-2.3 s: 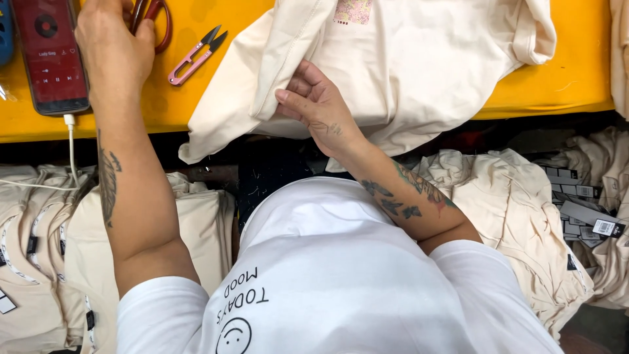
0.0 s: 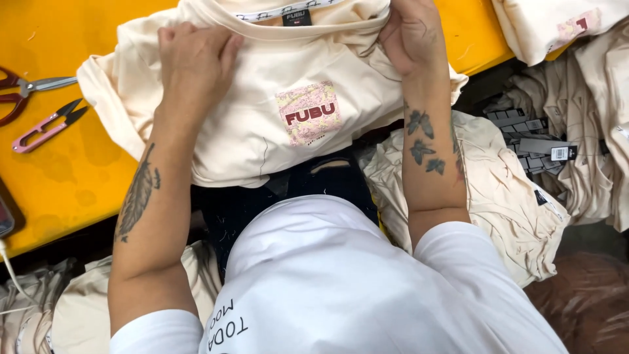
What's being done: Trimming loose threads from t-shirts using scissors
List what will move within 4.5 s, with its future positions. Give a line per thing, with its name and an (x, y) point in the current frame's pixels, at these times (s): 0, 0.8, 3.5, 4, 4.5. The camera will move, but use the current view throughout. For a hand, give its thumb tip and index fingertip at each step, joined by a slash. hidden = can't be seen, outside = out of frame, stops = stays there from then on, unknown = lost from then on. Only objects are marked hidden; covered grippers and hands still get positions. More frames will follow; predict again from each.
cream FUBU t-shirt: (270, 98) (273, 91) hidden outside (134, 349)
left hand: (243, 35)/(232, 60) (190, 30)/outside unknown
right hand: outside (397, 10)/outside unknown

